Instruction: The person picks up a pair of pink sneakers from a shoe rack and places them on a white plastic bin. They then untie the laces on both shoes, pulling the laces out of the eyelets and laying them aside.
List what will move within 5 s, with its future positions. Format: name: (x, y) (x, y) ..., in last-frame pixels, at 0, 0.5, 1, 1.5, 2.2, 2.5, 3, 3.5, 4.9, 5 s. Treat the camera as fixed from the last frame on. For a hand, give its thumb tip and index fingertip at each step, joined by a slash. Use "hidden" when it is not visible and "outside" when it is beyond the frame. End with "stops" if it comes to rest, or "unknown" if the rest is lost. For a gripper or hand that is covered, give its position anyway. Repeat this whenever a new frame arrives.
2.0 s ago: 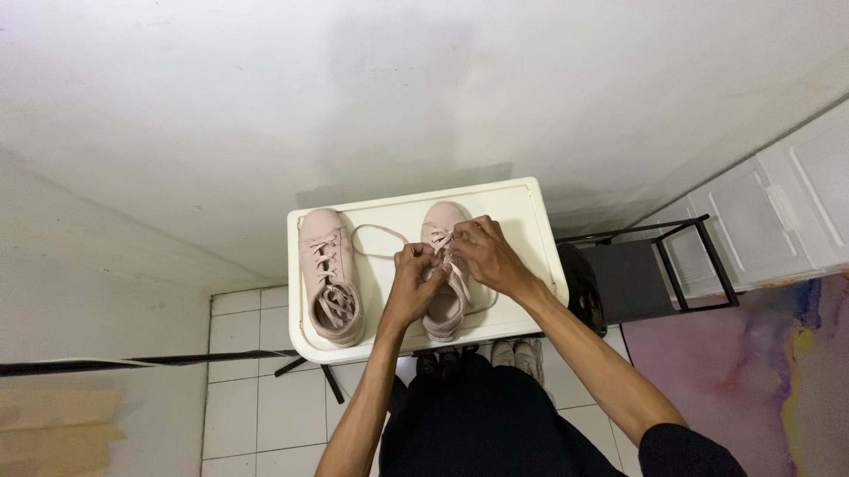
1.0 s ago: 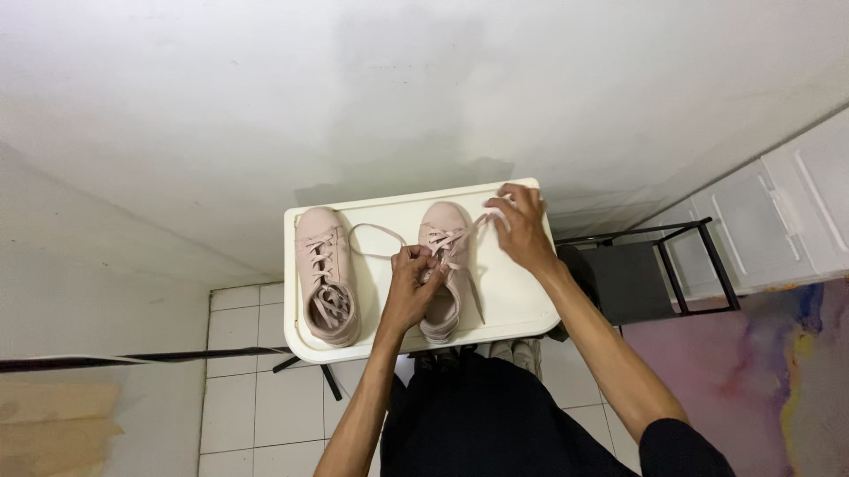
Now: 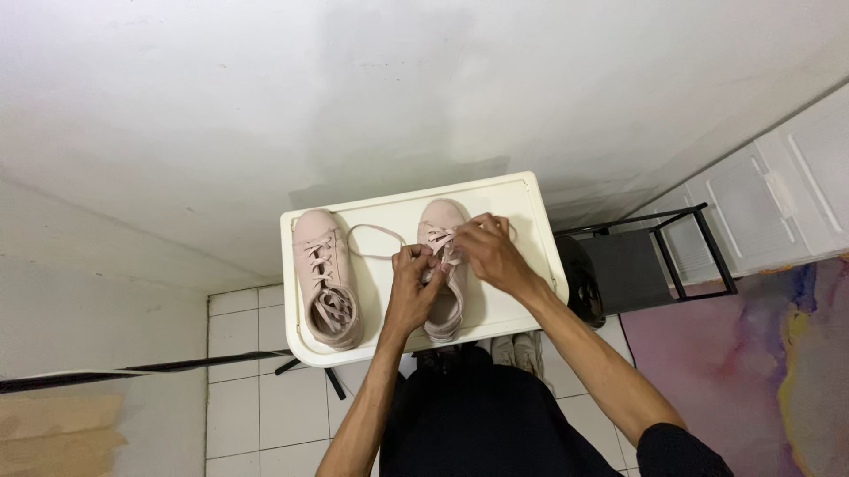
left hand: (446, 267)/(440, 268) (447, 268)/(440, 269) (446, 269)/(441, 270) (444, 270)/(438, 271) (411, 271)/(414, 261) (411, 256)/(416, 272) (421, 262)/(416, 257) (423, 264)/(424, 266) (428, 277)/(420, 265) (426, 274)/(418, 265)
right hand: (470, 247)/(456, 245) (458, 254)/(455, 252) (465, 250)/(457, 235) (465, 240)/(457, 236) (462, 269)/(449, 260) (437, 273)/(438, 264) (434, 261)/(433, 254) (435, 260)/(436, 257) (437, 276)/(441, 264) (440, 272)/(441, 265)

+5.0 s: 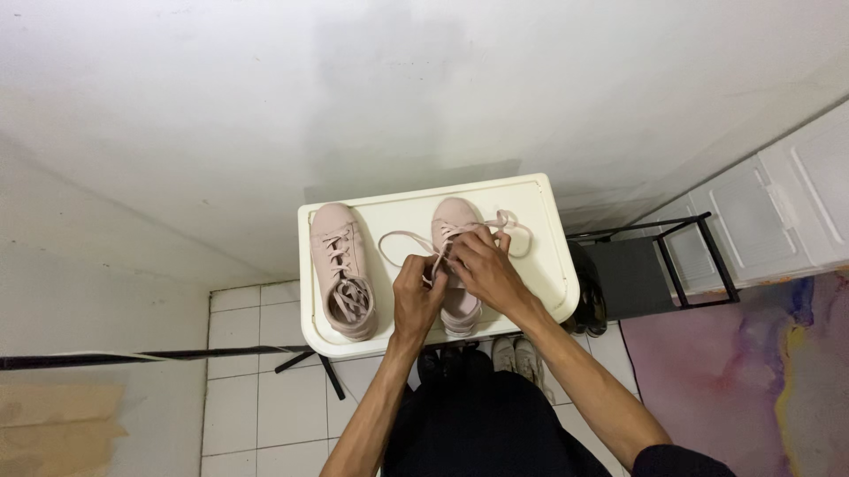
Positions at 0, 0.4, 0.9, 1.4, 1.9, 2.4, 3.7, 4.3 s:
pink shoelace: (446, 240) (450, 245) (482, 236) (471, 234) (487, 230) (486, 230) (462, 231) (455, 235)
left hand: (440, 269)/(433, 259) (440, 269)/(433, 262) (437, 269)/(432, 263) (438, 267)/(432, 264) (437, 255)/(434, 251) (453, 247)/(447, 245) (436, 245)/(431, 235) (422, 243)/(418, 225)
right hand: (453, 268)/(454, 261) (455, 269)/(462, 241) (511, 228)/(519, 213) (491, 236)/(492, 232) (450, 266)/(451, 246) (463, 258)/(461, 252) (484, 231)/(482, 231) (479, 235)/(481, 236)

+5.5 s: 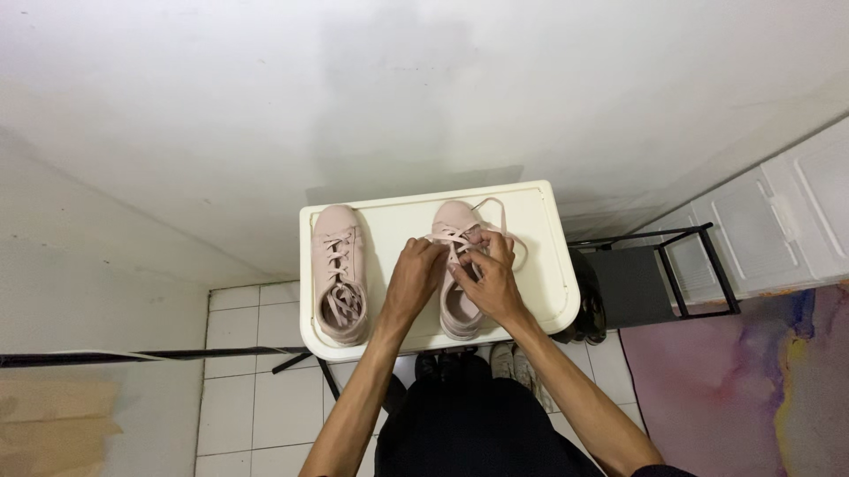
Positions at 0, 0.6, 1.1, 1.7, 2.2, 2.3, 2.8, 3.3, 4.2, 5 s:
pink shoelace: (459, 237) (460, 234) (456, 235) (453, 235) (465, 229) (464, 231) (481, 231) (489, 235) (440, 236) (464, 237)
left hand: (441, 257)/(444, 245) (446, 255)/(445, 244) (416, 259)/(412, 242) (404, 258)/(399, 249) (440, 242)/(436, 238) (446, 244)/(439, 245) (426, 219)/(421, 207) (455, 245)/(450, 244) (303, 188)/(311, 193) (446, 235)/(450, 215)
right hand: (451, 271)/(461, 265) (452, 270)/(460, 265) (451, 269)/(459, 266) (456, 286)/(461, 250) (461, 284)/(457, 261) (460, 271)/(462, 252) (536, 218)/(531, 218) (539, 226)/(545, 214) (490, 255)/(500, 262) (493, 239)/(499, 251)

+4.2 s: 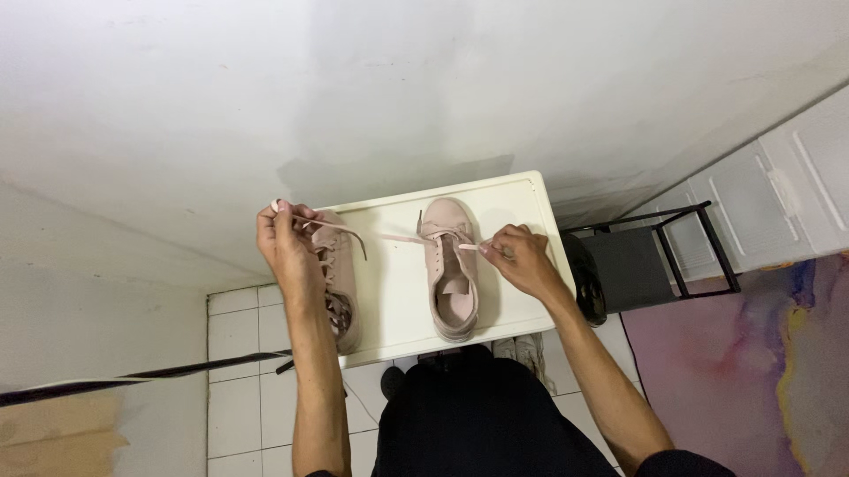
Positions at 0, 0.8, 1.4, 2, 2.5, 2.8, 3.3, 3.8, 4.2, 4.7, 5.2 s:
pink shoelace: (427, 240) (452, 238) (447, 233) (449, 237) (452, 239) (457, 238) (454, 240) (459, 240) (447, 234) stops
left hand: (282, 202)/(290, 207) (435, 238)/(437, 216) (451, 242)/(436, 233) (451, 259)/(445, 254) (449, 257)/(453, 244) (462, 256)/(465, 249) (453, 249)/(455, 238) (458, 254)/(461, 250) (437, 245)/(435, 230) (438, 239)/(434, 234) (433, 240)/(435, 240)
right hand: (480, 254)/(492, 260) (483, 238)/(490, 250) (457, 233)/(462, 233) (461, 229)/(463, 221) (475, 256)/(469, 232) (478, 256)/(469, 234) (474, 257)/(480, 250) (471, 251)/(471, 252) stops

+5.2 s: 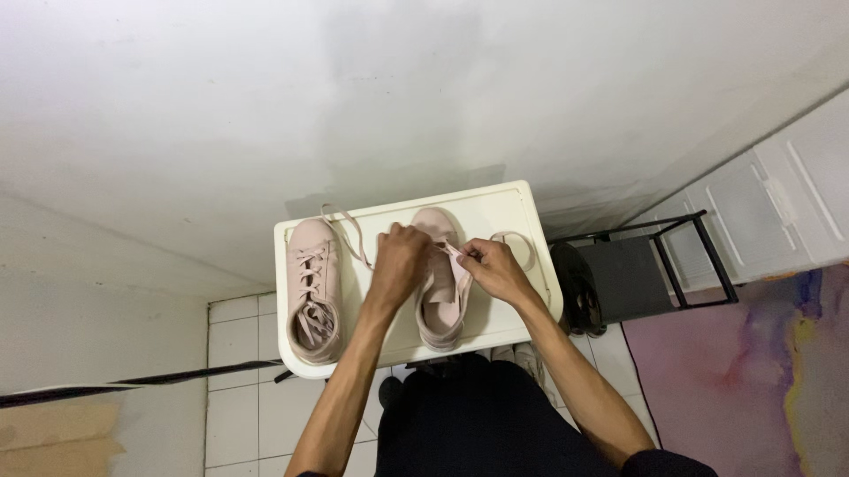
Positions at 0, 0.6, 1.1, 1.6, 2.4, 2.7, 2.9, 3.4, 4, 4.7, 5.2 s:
pink shoelace: (436, 241) (440, 238) (444, 243) (416, 248) (416, 248) (424, 236) (434, 233) (441, 232) (465, 228) (451, 232) (441, 241)
left hand: (425, 247)/(428, 247) (442, 254)/(442, 252) (446, 254)/(445, 246) (392, 228)/(390, 229) (399, 244)/(393, 245) (416, 243)/(409, 219) (436, 248)/(435, 219) (436, 254)/(434, 233) (435, 253)/(431, 232) (446, 258)/(428, 248) (442, 258)/(424, 253)
right hand: (460, 259)/(461, 259) (461, 258)/(461, 259) (460, 256)/(460, 258) (464, 256)/(464, 257) (466, 253)/(464, 255) (456, 244)/(453, 236) (444, 247)/(442, 237) (445, 229)/(448, 216) (517, 196)/(524, 194) (474, 233)/(471, 231) (457, 253)/(454, 243)

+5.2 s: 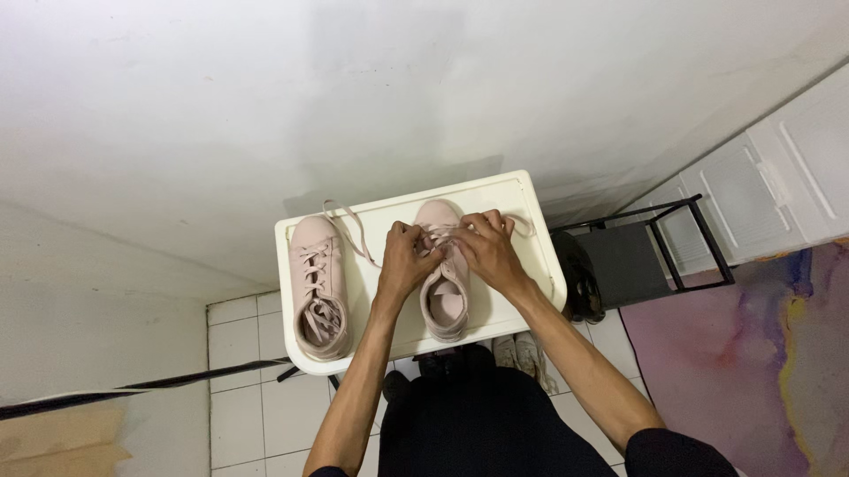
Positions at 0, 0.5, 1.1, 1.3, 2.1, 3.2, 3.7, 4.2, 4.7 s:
pink shoelace: (442, 235) (443, 231) (468, 229) (489, 227) (370, 210) (377, 225) (381, 229) stops
left hand: (444, 252)/(425, 248) (431, 235)/(420, 238) (441, 251)/(425, 227) (441, 250)/(425, 227) (316, 184)/(317, 183) (410, 254)/(415, 259) (416, 255)/(419, 253) (418, 254)/(422, 248) (420, 254)/(421, 244)
right hand: (458, 246)/(454, 236) (458, 251)/(452, 242) (517, 203)/(514, 196) (538, 194)/(538, 189) (422, 193)/(418, 192) (458, 266)/(450, 257) (434, 255)/(433, 247) stops

